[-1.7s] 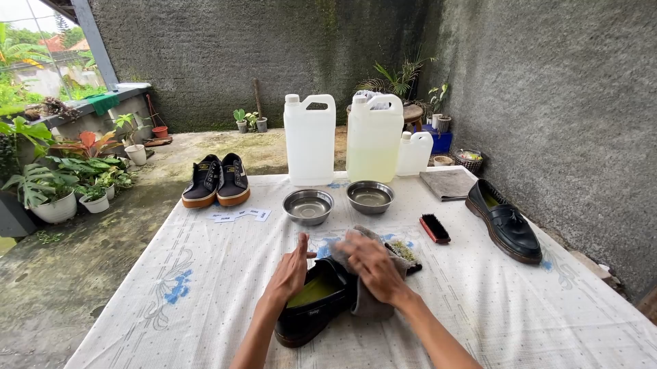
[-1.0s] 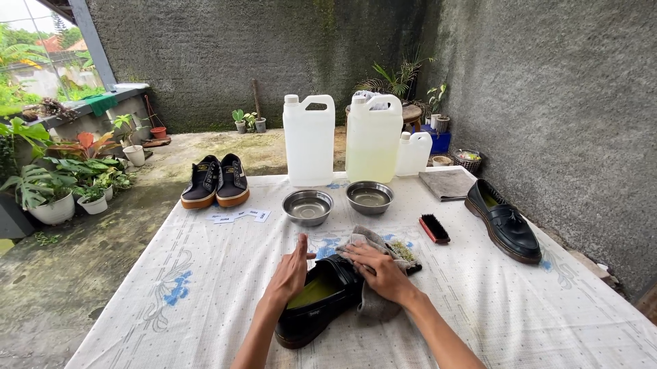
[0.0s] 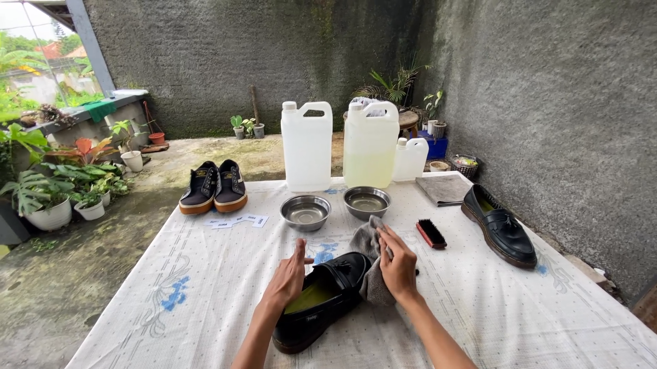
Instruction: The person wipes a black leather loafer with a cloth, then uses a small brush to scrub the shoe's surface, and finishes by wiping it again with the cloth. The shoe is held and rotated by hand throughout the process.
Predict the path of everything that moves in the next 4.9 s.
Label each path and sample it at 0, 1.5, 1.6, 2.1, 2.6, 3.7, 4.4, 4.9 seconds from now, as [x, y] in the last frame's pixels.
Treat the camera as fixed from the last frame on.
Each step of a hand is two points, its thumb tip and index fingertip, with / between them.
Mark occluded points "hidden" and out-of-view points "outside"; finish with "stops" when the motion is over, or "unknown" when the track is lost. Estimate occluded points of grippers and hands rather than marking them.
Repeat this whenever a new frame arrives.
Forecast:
black leather tassel loafer: [321, 299] [313, 305] [314, 303] [309, 307] [322, 298] [320, 299] [320, 299] [317, 292]
grey wiping cloth: [373, 264] [366, 282] [367, 282] [362, 280] [382, 284] [364, 278] [362, 286] [362, 304]
left hand: [299, 241]/[307, 250] [294, 240]/[293, 226] [294, 240]/[292, 227] [289, 232]/[284, 230] [293, 228]/[291, 229] [296, 240]/[291, 227] [313, 239]/[314, 233] [313, 244]/[331, 241]
right hand: [381, 242]/[380, 229] [338, 258]/[330, 262] [347, 258]/[346, 258] [320, 263]/[314, 265] [362, 254]/[357, 255] [367, 252]/[359, 231] [365, 250]/[354, 234] [326, 324]/[317, 296]

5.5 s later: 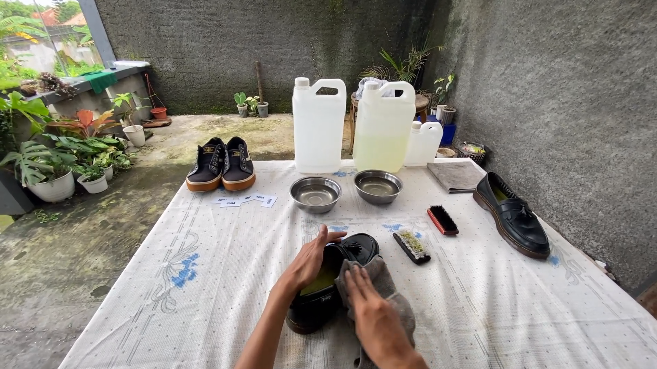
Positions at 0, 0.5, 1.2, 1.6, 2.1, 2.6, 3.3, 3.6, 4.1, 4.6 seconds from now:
black leather tassel loafer: [328, 281] [328, 278] [338, 269] [330, 281] stops
grey wiping cloth: [384, 302] [374, 308] [361, 309] [385, 309] [403, 297] [384, 287] [392, 279] [390, 271] [392, 277] [384, 277]
right hand: [370, 307]/[349, 272] [405, 279]/[398, 257] [314, 340]/[300, 318] [398, 288]/[385, 261] [385, 285]/[353, 254] [387, 258]/[373, 235] [400, 249]/[363, 237] [384, 238]/[371, 225] [388, 246]/[367, 241] [395, 247]/[366, 236]

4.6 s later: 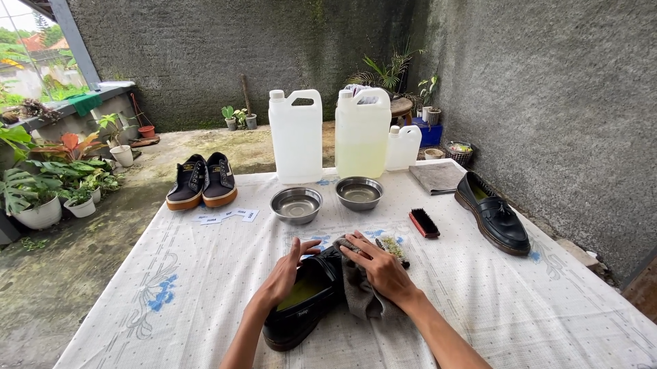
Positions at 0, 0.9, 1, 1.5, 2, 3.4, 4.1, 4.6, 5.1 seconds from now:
black leather tassel loafer: [308, 296] [308, 296] [309, 295] [308, 294] [313, 294] [315, 298] [319, 307] stops
grey wiping cloth: [363, 285] [364, 296] [365, 298] [369, 283] [398, 283] [464, 280] stops
dark wooden brush with pale bristles: [392, 250] [392, 250] [392, 250] [392, 250] [392, 250] [384, 243] [365, 245] [360, 252] [368, 244]
left hand: [294, 239]/[321, 239] [299, 240]/[315, 242] [298, 241]/[314, 241] [300, 242]/[316, 240] [295, 241]/[315, 240] [325, 288]/[338, 259] [329, 281]/[343, 274] stops
right hand: [374, 253]/[344, 244] [339, 262]/[325, 244] [339, 266]/[326, 255] [363, 240]/[358, 227] [401, 232]/[389, 232] [391, 227]/[388, 211] [349, 261]/[369, 226] [342, 260]/[360, 243] [354, 253]/[363, 230]

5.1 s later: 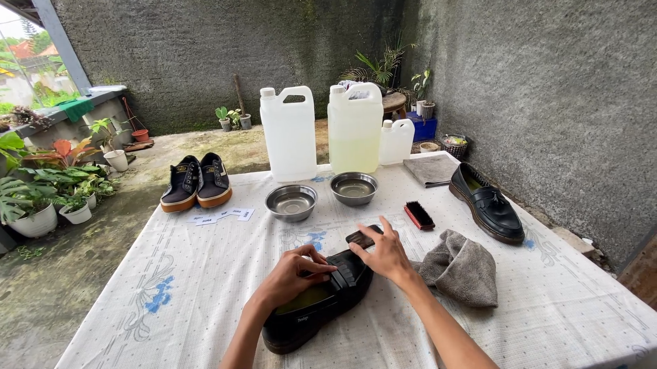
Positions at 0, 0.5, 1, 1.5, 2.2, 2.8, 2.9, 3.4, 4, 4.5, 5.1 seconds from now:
dark wooden brush with pale bristles: [363, 238] [359, 235] [343, 247] [360, 237] [341, 249] [364, 240] [363, 242] [351, 251] [350, 258] [347, 270] [353, 258]
right hand: [349, 247]/[358, 224] [341, 247]/[356, 224] [326, 263]/[332, 236] [340, 251]/[355, 227] [325, 264]/[335, 237] [346, 252]/[362, 229] [343, 254]/[360, 232] [336, 264]/[345, 240] [340, 272]/[342, 246] [341, 290]/[338, 259] [343, 279]/[348, 246]

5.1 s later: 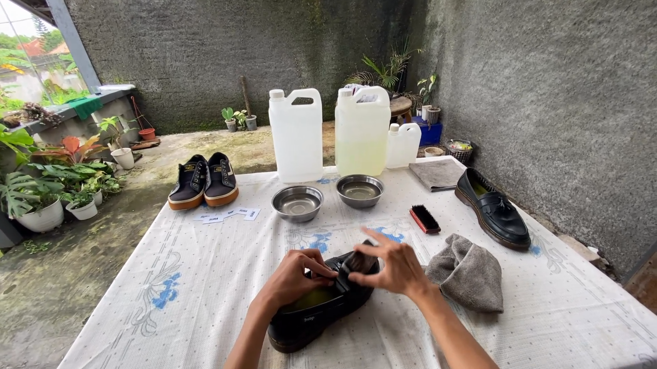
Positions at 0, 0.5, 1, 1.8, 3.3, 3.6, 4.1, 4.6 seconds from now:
dark wooden brush with pale bristles: [359, 260] [356, 266] [351, 275] [363, 259] [345, 284] [367, 258] [369, 257] [371, 251]
left hand: [334, 284]/[339, 273] [334, 284]/[339, 273] [332, 278]/[337, 270] [332, 273]/[335, 265] [329, 267]/[334, 257] stops
right hand: [349, 280]/[354, 248] [347, 285]/[347, 254] [343, 291]/[344, 258] [355, 272]/[357, 244] [335, 303]/[333, 269] [354, 268]/[366, 242] [353, 272]/[362, 243] [356, 264]/[370, 238]

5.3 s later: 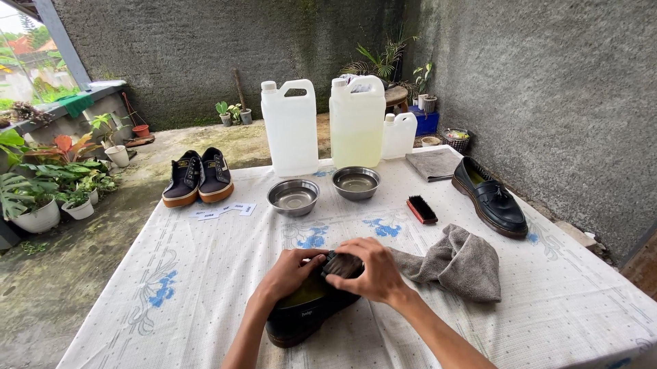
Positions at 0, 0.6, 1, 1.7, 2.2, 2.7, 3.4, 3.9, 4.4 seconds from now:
dark wooden brush with pale bristles: [343, 265] [332, 271] [346, 259] [334, 269] [330, 270] [333, 265] [360, 251] stops
right hand: [325, 277]/[336, 255] [316, 287]/[332, 256] [331, 274]/[347, 250] [317, 287]/[333, 253] [312, 288]/[332, 256] [314, 284]/[334, 250] [345, 262]/[363, 240] [349, 261]/[361, 241] [350, 262]/[365, 245]

